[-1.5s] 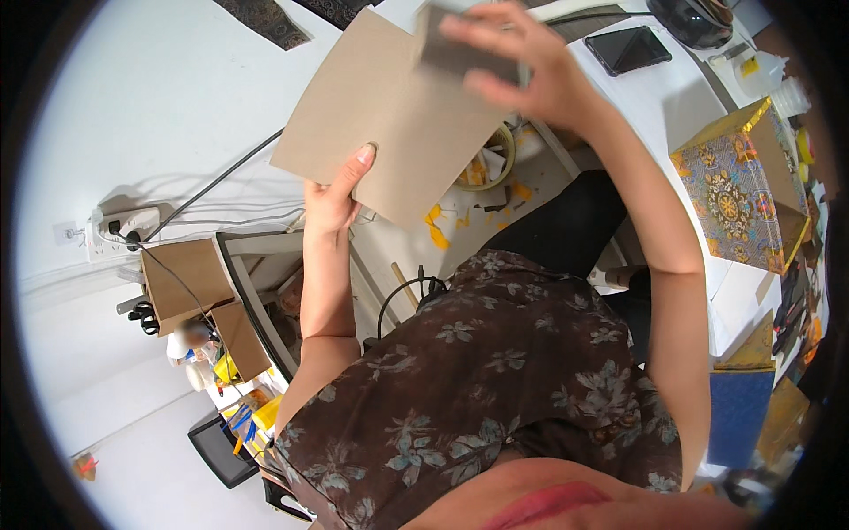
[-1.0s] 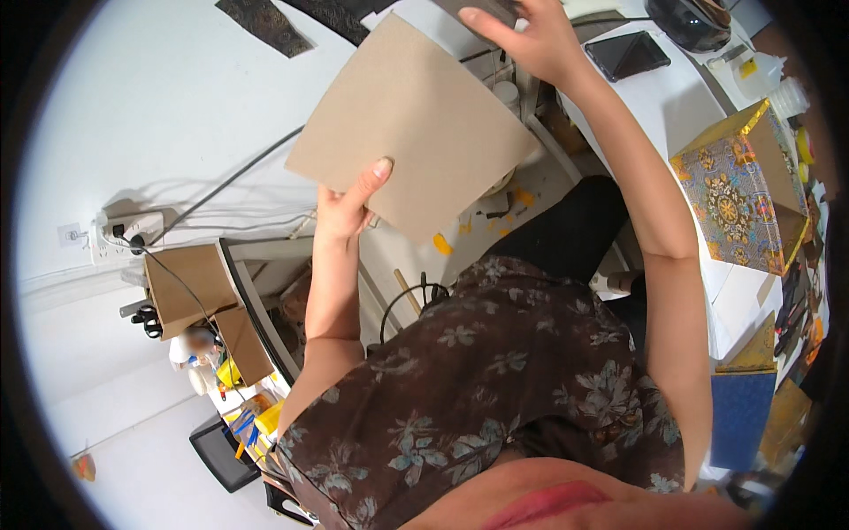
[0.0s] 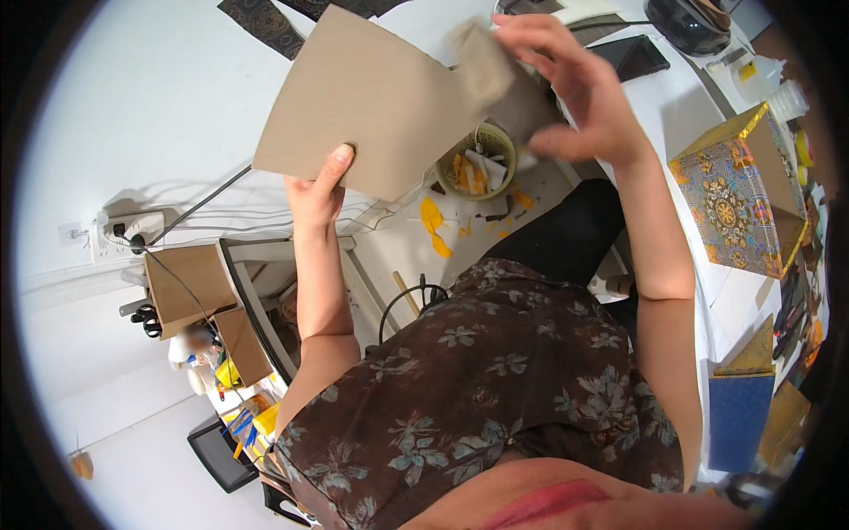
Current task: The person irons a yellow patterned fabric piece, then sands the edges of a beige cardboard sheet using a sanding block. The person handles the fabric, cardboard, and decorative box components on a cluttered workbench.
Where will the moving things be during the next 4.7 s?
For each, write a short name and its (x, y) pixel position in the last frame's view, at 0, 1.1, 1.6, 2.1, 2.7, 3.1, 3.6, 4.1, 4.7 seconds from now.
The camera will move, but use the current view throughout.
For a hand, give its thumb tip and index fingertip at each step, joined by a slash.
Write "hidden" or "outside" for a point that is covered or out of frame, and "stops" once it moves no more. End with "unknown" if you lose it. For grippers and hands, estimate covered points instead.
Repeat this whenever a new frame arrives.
beige cardboard sheet: (361, 103) (324, 109) (328, 104) (334, 103) (324, 104) (331, 101) (330, 94) (319, 101) (346, 86)
dark sanding block: (507, 82) (431, 130) (429, 113) (432, 94) (440, 144) (482, 39) (437, 104) (442, 123) (510, 73)
left hand: (340, 154)/(319, 116) (367, 123)/(337, 102) (364, 126)/(342, 103) (371, 137)/(341, 109) (356, 136)/(333, 109) (358, 148)/(330, 115) (364, 141)/(332, 111) (358, 138)/(327, 108) (359, 130)/(332, 94)
right hand: (522, 131)/(499, 44) (449, 149)/(447, 98) (442, 136)/(448, 82) (443, 125)/(448, 68) (437, 153)/(448, 102) (466, 77)/(475, 21) (430, 119)/(452, 62) (435, 112)/(452, 61) (502, 113)/(502, 37)

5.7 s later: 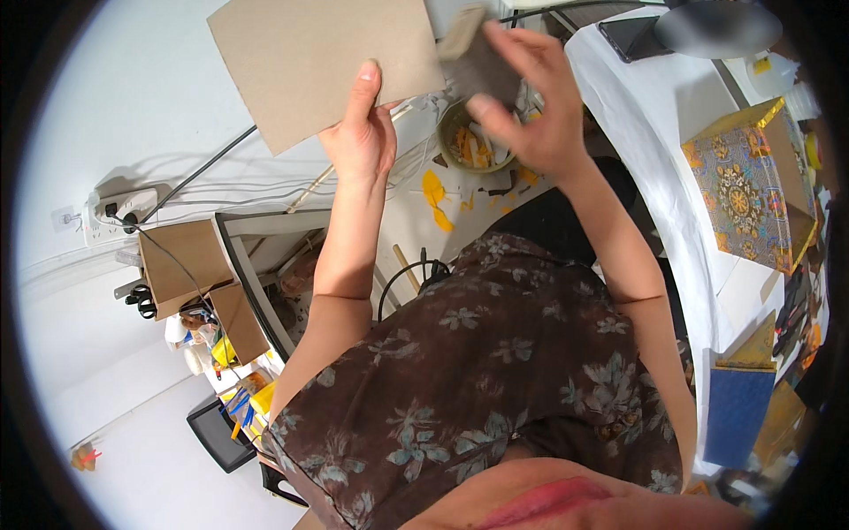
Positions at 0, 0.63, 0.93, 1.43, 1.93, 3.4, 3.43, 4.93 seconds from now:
beige cardboard sheet: (328, 53) (345, 49) (339, 51) (340, 56) (344, 50) (343, 55) (347, 52) (343, 33)
dark sanding block: (480, 66) (485, 19) outside (472, 3) (475, 55) (487, 30) (464, 36) (486, 52)
left hand: (367, 68)/(334, 44) (381, 94)/(338, 59) (373, 103)/(334, 67) (375, 112)/(336, 74) (328, 113)/(313, 66) (379, 98)/(339, 65) (381, 98)/(342, 64) (317, 108)/(314, 54)
right hand: (479, 99)/(487, 33) (478, 65)/(477, 7) (487, 37)/outside (455, 52)/outside (491, 84)/(455, 17) (482, 53)/outside (478, 54)/outside (496, 90)/(466, 16)

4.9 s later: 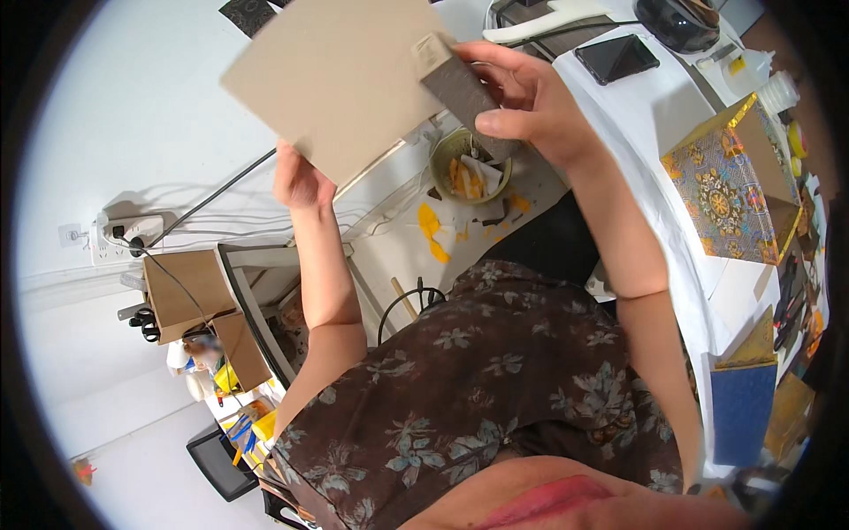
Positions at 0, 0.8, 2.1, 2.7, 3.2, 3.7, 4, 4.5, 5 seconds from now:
beige cardboard sheet: (338, 77) (311, 99) (332, 90) (321, 87) (329, 98) (303, 87) (333, 79) (557, 78) (592, 78)
dark sanding block: (464, 93) (430, 94) (442, 51) (441, 138) (429, 27) (436, 159) (429, 72) (629, 232) (748, 322)
left hand: (317, 148)/(313, 97) (362, 117)/(330, 92) (376, 127)/(339, 99) (365, 118)/(334, 93) (374, 132)/(337, 105) (342, 102)/(324, 81) (349, 97)/(336, 79) (544, 93)/(537, 75) (554, 112)/(544, 97)
right hand: (473, 127)/(446, 59) (436, 124)/(435, 72) (427, 52)/(438, 2) (438, 150)/(446, 97) (446, 36)/outside (439, 160)/(442, 110) (434, 103)/(438, 45) (621, 247)/(654, 208) (736, 317)/(760, 326)

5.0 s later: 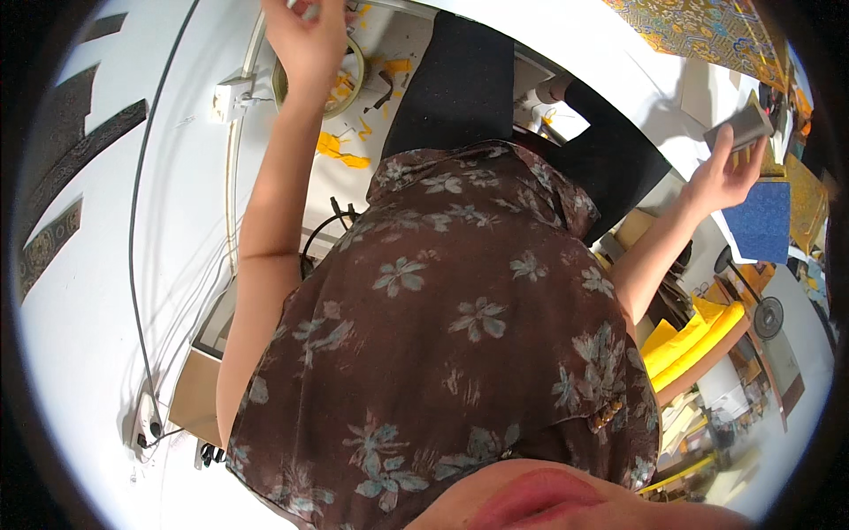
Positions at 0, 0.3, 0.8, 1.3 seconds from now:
dark sanding block: (739, 130) (714, 93) stops
left hand: outside (300, 55)/(303, 48) (311, 32)/(317, 3) (508, 41)/(534, 20)
right hand: (725, 128)/(756, 136) (719, 108)/(738, 105) (301, 104)/(256, 81) (660, 96)/(666, 85)

